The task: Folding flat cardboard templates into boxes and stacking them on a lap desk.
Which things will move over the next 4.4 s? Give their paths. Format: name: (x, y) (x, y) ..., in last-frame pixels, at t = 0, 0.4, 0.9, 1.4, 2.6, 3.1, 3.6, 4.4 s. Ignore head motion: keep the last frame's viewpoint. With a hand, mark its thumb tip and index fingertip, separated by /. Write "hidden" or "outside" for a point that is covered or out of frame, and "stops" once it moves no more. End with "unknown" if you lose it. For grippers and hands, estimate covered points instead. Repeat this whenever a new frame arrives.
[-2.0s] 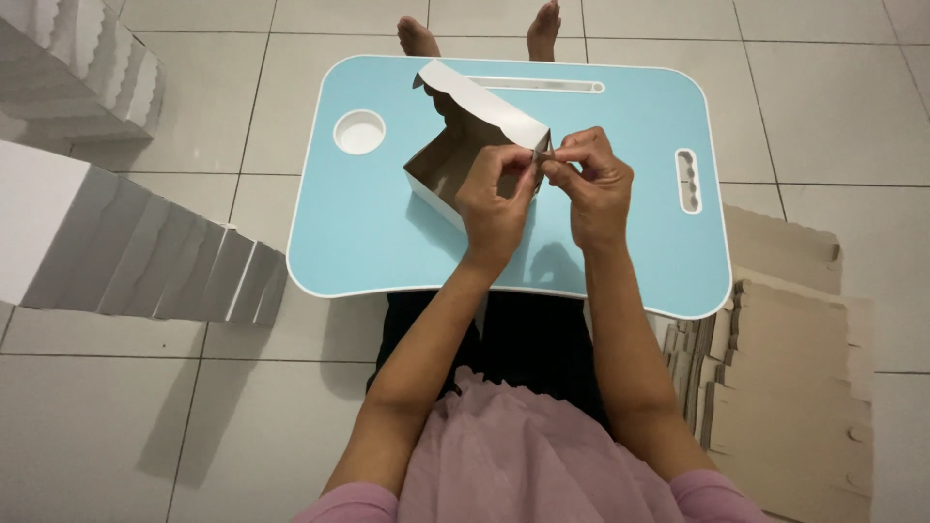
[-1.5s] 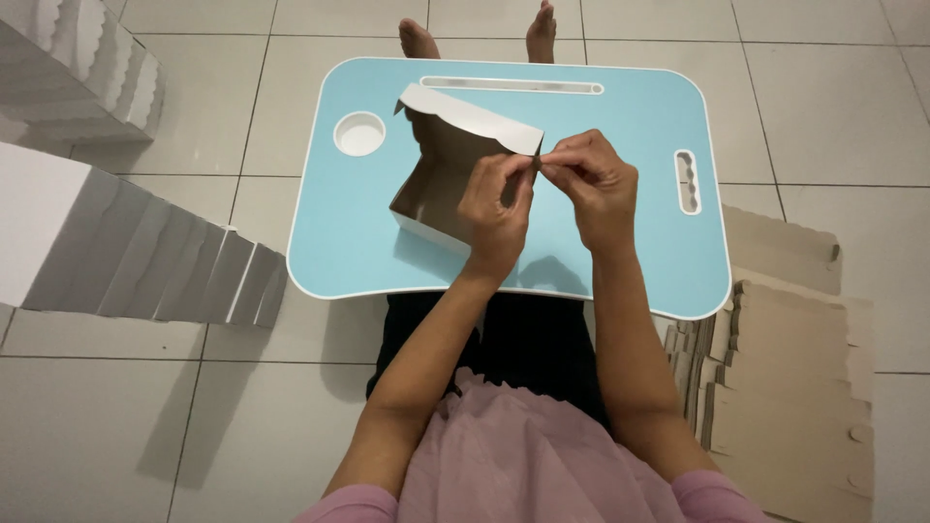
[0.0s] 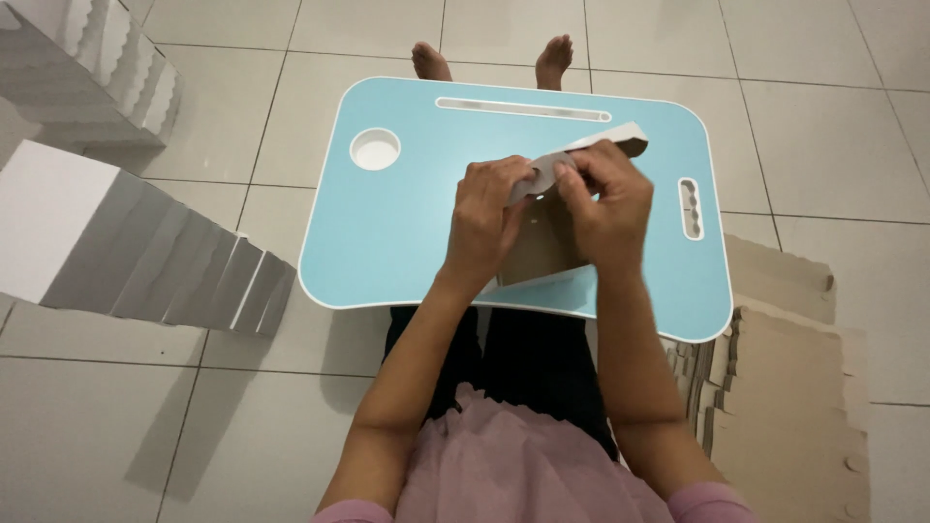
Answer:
white folded cardboard box: (552, 215) (549, 209) (557, 206) (561, 204) (539, 198) (528, 216) stops
left hand: (538, 190)/(535, 173) (520, 185)/(521, 174) (522, 182)/(523, 174) (511, 179)/(520, 168) (477, 151)/(471, 141) (466, 177)/(477, 166) (433, 180)/(447, 141) (489, 217)/(472, 174)
right hand: (554, 166)/(556, 173) (536, 179)/(540, 171) (530, 186)/(532, 174) (522, 185)/(528, 176) (572, 194)/(581, 171) (572, 177)/(568, 169) (606, 172)/(606, 136) (561, 221)/(564, 183)

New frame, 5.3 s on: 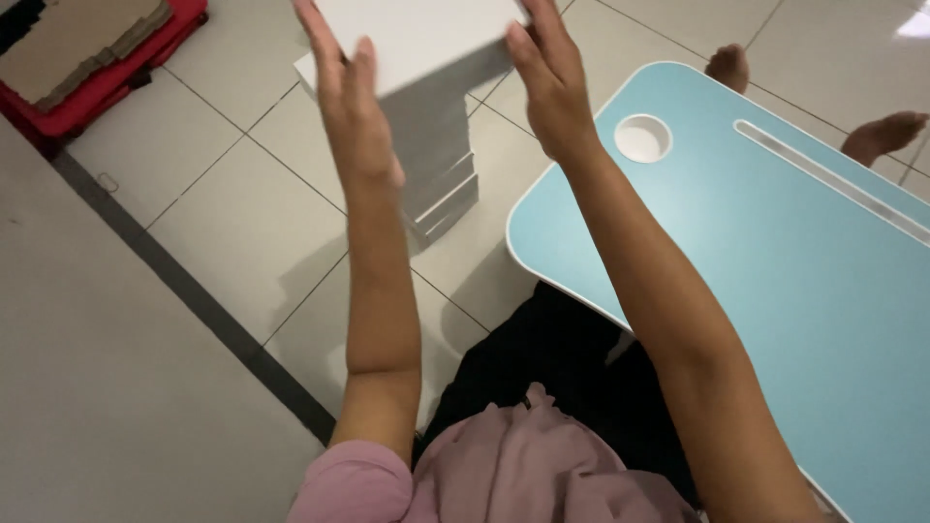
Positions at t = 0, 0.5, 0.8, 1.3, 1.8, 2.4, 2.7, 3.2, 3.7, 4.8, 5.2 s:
white folded cardboard box: (424, 35) (388, 26) (367, 15) hidden hidden hidden hidden hidden hidden hidden hidden
flat brown cardboard box template: outside outside outside outside outside outside outside outside outside outside (865, 362)
left hand: (368, 49)/(300, 4) (325, 43)/(253, 19) (559, 138)/(577, 66) (746, 255)/(755, 210) outside outside/(929, 510) outside/(926, 510) outside/(924, 512) outside outside (740, 224)/(749, 221)
right hand: (514, 34)/outside (484, 17)/(463, 1) (622, 141)/(629, 111) (851, 321)/(879, 295) outside outside outside outside outside outside (785, 448)/(825, 407)

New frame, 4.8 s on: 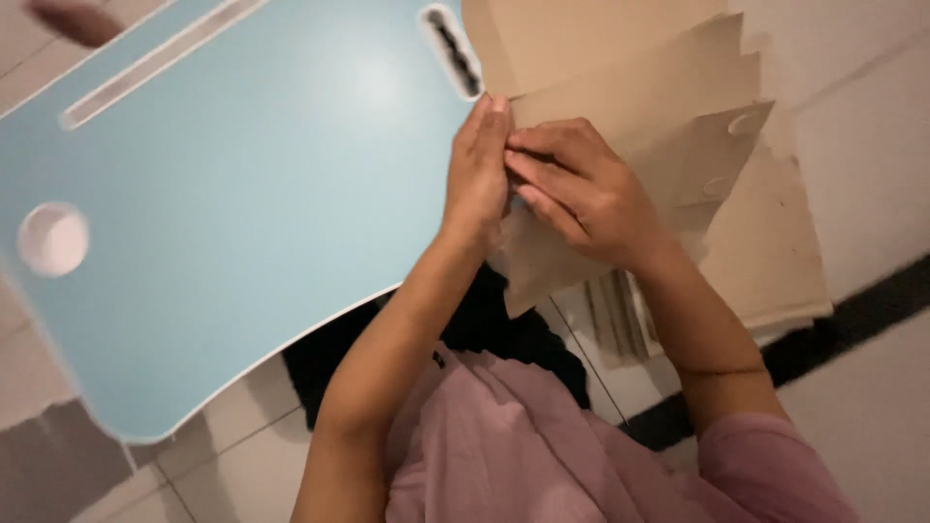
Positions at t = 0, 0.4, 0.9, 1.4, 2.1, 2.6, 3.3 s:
flat brown cardboard box template: (618, 131) (219, 224) (172, 225) (116, 219) (148, 193) (160, 191) (106, 242)
left hand: (496, 109)/(522, 104) (143, 164)/(158, 138) (272, 330)/(210, 286) (238, 327)/(220, 304) (343, 296)/(281, 249) (339, 295)/(262, 249) (155, 295)/(101, 258)
right hand: (520, 192)/(505, 159) (382, 262)/(340, 211) (415, 296)/(356, 208) (382, 210)/(362, 183) (338, 274)/(308, 219) (353, 289)/(324, 201) (344, 126)/(332, 99)

